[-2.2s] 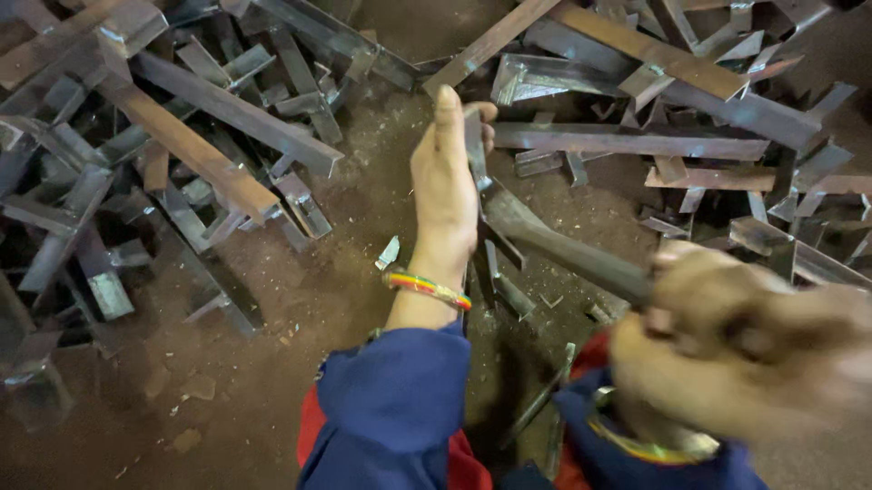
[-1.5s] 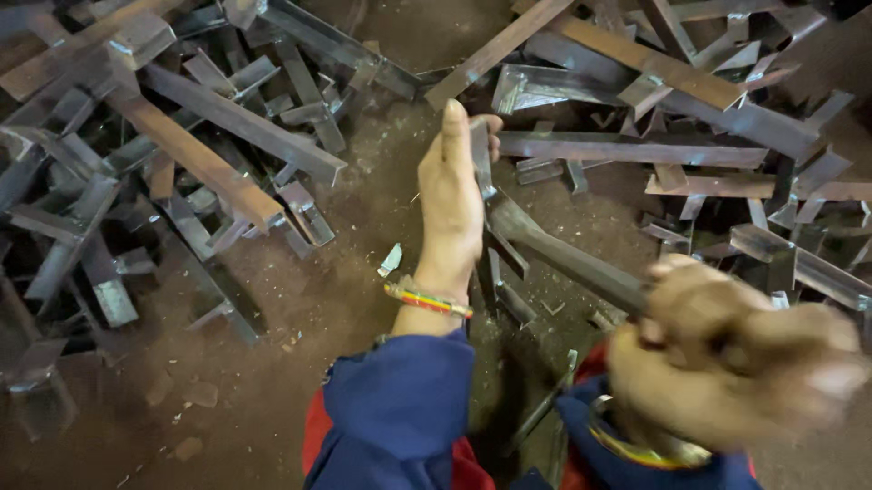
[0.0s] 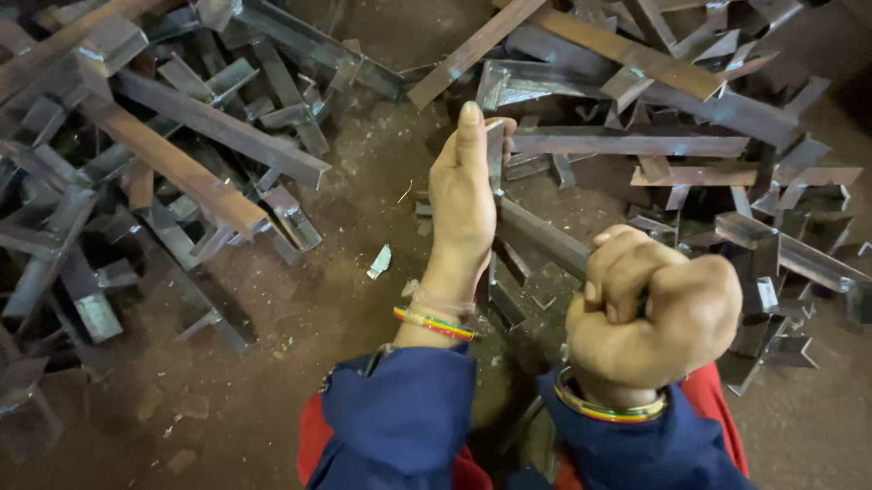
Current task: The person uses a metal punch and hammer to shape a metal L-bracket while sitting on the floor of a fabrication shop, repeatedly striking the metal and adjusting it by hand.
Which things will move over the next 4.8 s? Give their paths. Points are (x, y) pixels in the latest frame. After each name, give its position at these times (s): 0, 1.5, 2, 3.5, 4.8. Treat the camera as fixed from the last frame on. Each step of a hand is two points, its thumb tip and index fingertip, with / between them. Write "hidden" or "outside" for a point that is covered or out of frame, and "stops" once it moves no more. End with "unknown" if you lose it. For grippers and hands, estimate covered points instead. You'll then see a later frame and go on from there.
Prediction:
steel chisel punch: (579, 259) (614, 271) (571, 253) (563, 256) (619, 266)
left hand: (468, 115)/(514, 130) (457, 114)/(506, 132) (431, 110)/(479, 122) (477, 118)/(526, 137) (452, 113)/(496, 134)
right hand: (697, 304)/(665, 296) (708, 291)/(723, 303) (688, 256)/(659, 276) (570, 295)/(569, 261) (631, 294)/(638, 263)

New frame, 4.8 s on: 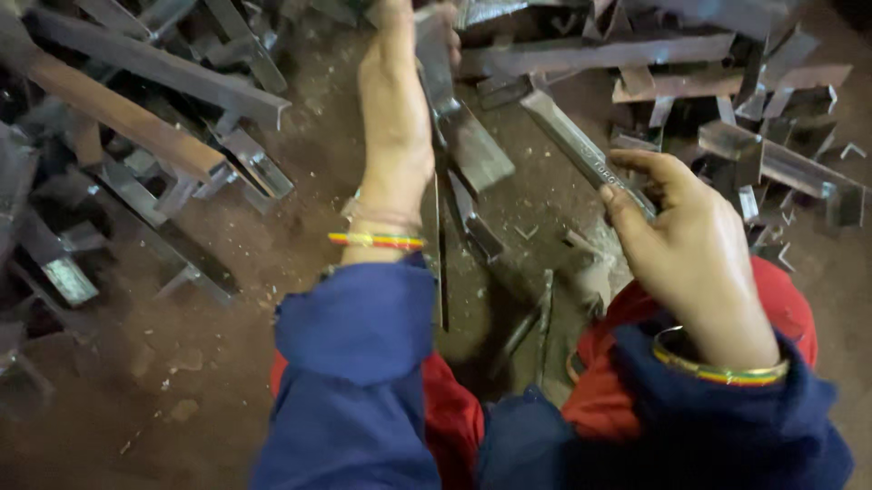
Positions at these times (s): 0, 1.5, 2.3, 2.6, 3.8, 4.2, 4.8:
steel angle bracket with welded tabs: (455, 133) (388, 146) (393, 146) (417, 142) (416, 143) (410, 147) (405, 141)
steel chisel punch: (594, 163) (485, 228) (498, 257) (495, 244) (494, 245) (496, 246) (512, 256)
left hand: outside/(450, 22) (287, 38)/(330, 43) (296, 30)/(345, 46) (323, 20)/(379, 41) (301, 23)/(361, 49) (282, 29)/(346, 44) (294, 32)/(353, 46)
right hand: (608, 192)/(615, 158) (488, 226)/(489, 215) (506, 268)/(517, 260) (502, 259)/(510, 249) (500, 255)/(499, 245) (499, 253)/(503, 247) (512, 253)/(515, 249)

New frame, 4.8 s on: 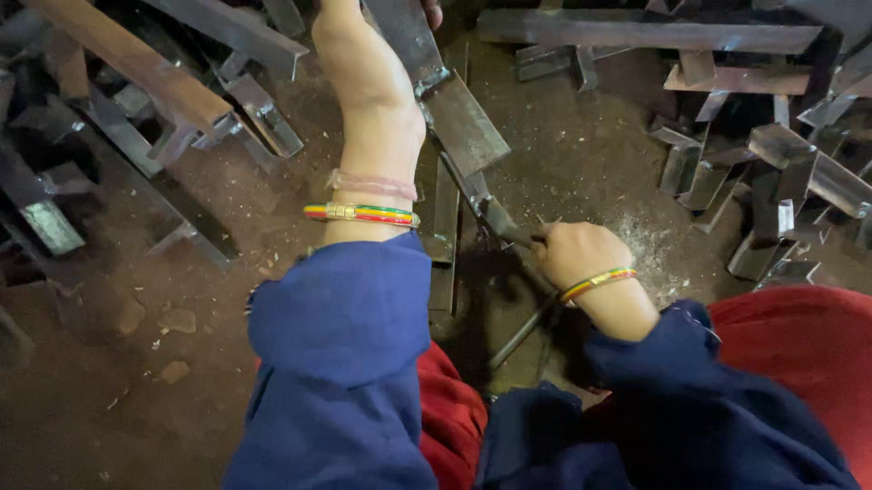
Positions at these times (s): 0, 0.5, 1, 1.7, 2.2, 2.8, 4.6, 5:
steel angle bracket with welded tabs: (446, 109) (429, 114) (425, 112) (402, 123) (397, 120) (420, 109) hidden (474, 108)
steel chisel punch: (534, 245) (523, 242) (515, 235) (528, 252) (524, 250) (510, 235) (530, 243) (529, 239)
right hand: (536, 242)/(538, 238) (521, 248)/(525, 244) (515, 240)/(522, 235) (535, 256)/(531, 246) (527, 248)/(525, 242) (511, 240)/(516, 229) (539, 257)/(541, 248) (535, 251)/(535, 237)

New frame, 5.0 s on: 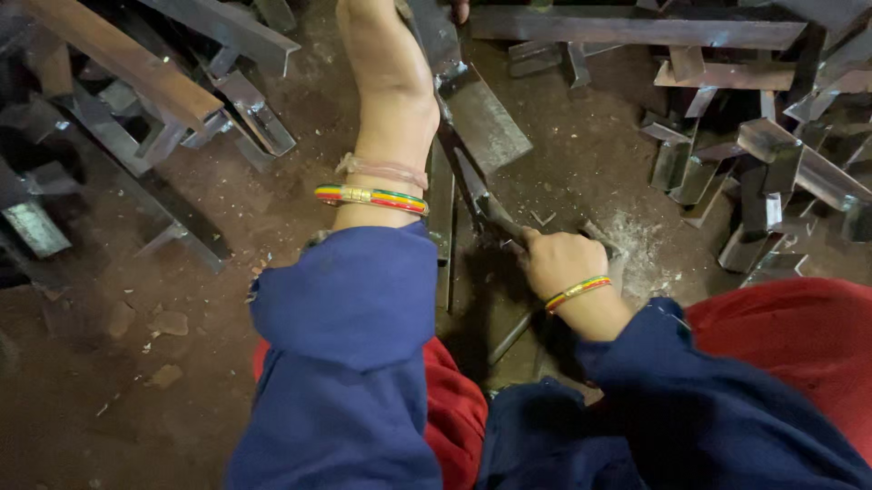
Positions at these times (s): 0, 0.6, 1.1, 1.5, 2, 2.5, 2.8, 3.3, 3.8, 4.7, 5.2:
steel angle bracket with welded tabs: (463, 106) (459, 113) (458, 112) (449, 112) (463, 109) (428, 107) (420, 121) (414, 112) (455, 113) (560, 228) (498, 207)
steel chisel punch: (520, 237) (524, 213) (514, 220) (511, 218) (513, 223) (504, 229) (503, 249) (504, 249) (587, 217) (658, 283) (598, 233)
left hand: outside outside outside outside outside outside outside outside outside (541, 104)/(583, 115) (389, 109)/(462, 106)
right hand: (527, 248)/(527, 235) (525, 224)/(515, 196) (511, 224)/(509, 209) (511, 219)/(513, 211) (521, 232)/(516, 222) (509, 234)/(513, 222) (505, 249)/(505, 245) (502, 248)/(504, 238) (602, 263)/(585, 221) (660, 328)/(675, 271) (609, 272)/(611, 238)

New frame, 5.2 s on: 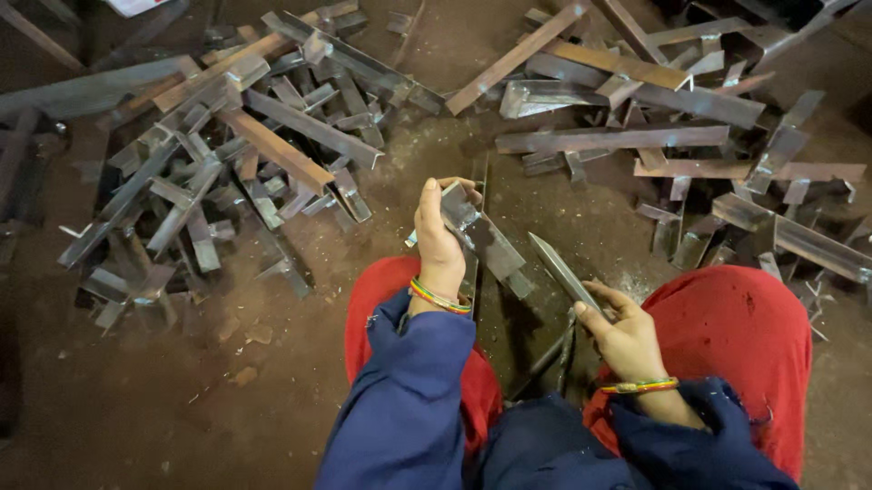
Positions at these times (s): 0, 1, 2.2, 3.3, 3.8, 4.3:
steel angle bracket with welded tabs: (484, 240) (535, 205) (524, 170) (533, 172) stops
steel chisel punch: (570, 282) (545, 121) (518, 89) (558, 84) (533, 104) (551, 104)
left hand: (427, 184)/(464, 186) (520, 127)/(549, 143) (504, 93)/(541, 123) (520, 97)/(551, 126) (517, 99)/(548, 127) (516, 103)/(553, 132)
right hand: (578, 309)/(582, 289) (538, 125)/(552, 107) (555, 49)/(551, 73) (601, 44)/(590, 70) (578, 49)/(569, 75) (617, 35)/(602, 65)

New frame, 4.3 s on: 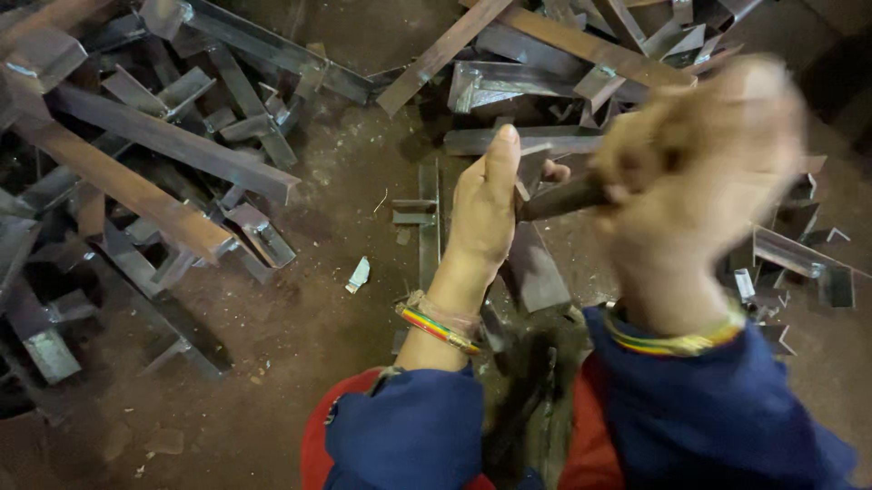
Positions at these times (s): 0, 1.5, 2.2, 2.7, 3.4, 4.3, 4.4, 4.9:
steel angle bracket with welded tabs: (529, 241) (536, 252) (527, 249) (527, 245) (519, 250) (522, 254) (526, 254) (508, 251)
steel chisel punch: (606, 188) (604, 192) (685, 191) (673, 198) (610, 199) (631, 203) (679, 205) (671, 208)
left hand: (502, 131)/(553, 166) (515, 149)/(547, 172) (498, 145)/(534, 174) (492, 143)/(540, 161) (483, 148)/(530, 170) (488, 152)/(539, 179) (497, 149)/(536, 179) (478, 145)/(527, 175)
right hand: (785, 89)/(712, 127) (684, 112)/(646, 150) (729, 117)/(680, 161) (704, 118)/(655, 167) (753, 116)/(682, 148) (712, 96)/(663, 153) (691, 104)/(646, 156) (869, 154)/(786, 189)

